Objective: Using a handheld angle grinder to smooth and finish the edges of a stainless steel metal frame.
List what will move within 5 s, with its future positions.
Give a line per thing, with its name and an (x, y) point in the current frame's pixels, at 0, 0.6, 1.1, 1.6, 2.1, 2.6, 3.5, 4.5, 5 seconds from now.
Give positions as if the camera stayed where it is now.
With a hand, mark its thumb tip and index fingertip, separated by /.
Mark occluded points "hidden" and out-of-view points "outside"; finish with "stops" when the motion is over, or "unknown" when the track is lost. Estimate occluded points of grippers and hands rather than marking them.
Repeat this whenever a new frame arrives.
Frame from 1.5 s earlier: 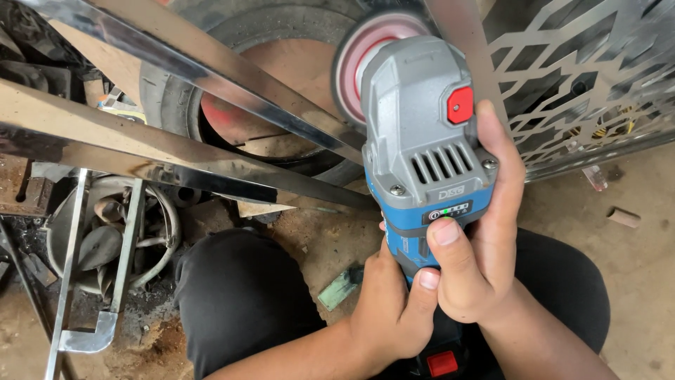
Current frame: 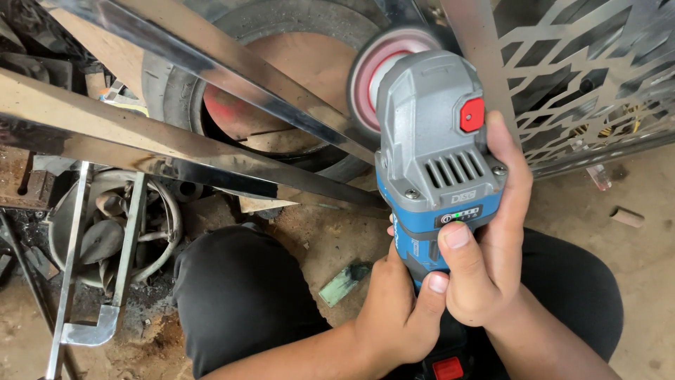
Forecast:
blue and gray cordless angle grinder: (441, 196) (444, 199) (449, 200) (438, 185) (440, 185) (446, 189) (453, 192) (458, 199) (455, 190)
left hand: (440, 277)/(438, 231) (443, 278)/(441, 234) (446, 279)/(443, 234) (432, 265)/(440, 234) (432, 267)/(443, 237) (437, 268)/(448, 230) (444, 270)/(453, 241) (452, 272)/(462, 236) (439, 262)/(447, 240)
right hand: (448, 229)/(491, 126) (453, 230)/(494, 134) (457, 232)/(502, 134) (438, 224)/(505, 103) (437, 225)/(505, 104) (444, 224)/(509, 112) (453, 226)/(514, 123) (460, 227)/(515, 139) (475, 221)/(532, 119)

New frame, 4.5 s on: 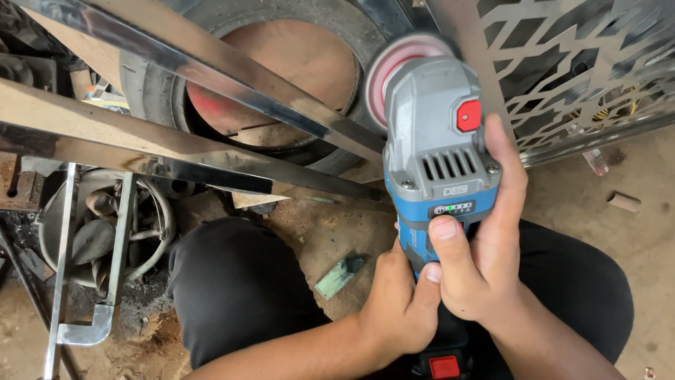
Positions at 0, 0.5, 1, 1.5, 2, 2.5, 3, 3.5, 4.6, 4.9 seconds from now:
blue and gray cordless angle grinder: (441, 189) (436, 181) (419, 162) (428, 164) (431, 167) (429, 159) (426, 154) (430, 161) (439, 172) (442, 175)
left hand: (436, 265)/(449, 227) (421, 255)/(432, 232) (404, 243)/(425, 218) (410, 245)/(434, 220) (412, 248)/(434, 226) (407, 245)/(433, 211) (406, 243)/(432, 217) (412, 247)/(435, 207) (424, 251)/(446, 232) (426, 252)/(446, 232)
right hand: (442, 218)/(497, 125) (452, 212)/(510, 103) (434, 194)/(504, 72) (446, 191)/(507, 79) (450, 195)/(509, 89) (448, 193)/(518, 62) (453, 189)/(510, 63) (452, 198)/(508, 79) (464, 201)/(510, 103) (467, 204)/(509, 108)

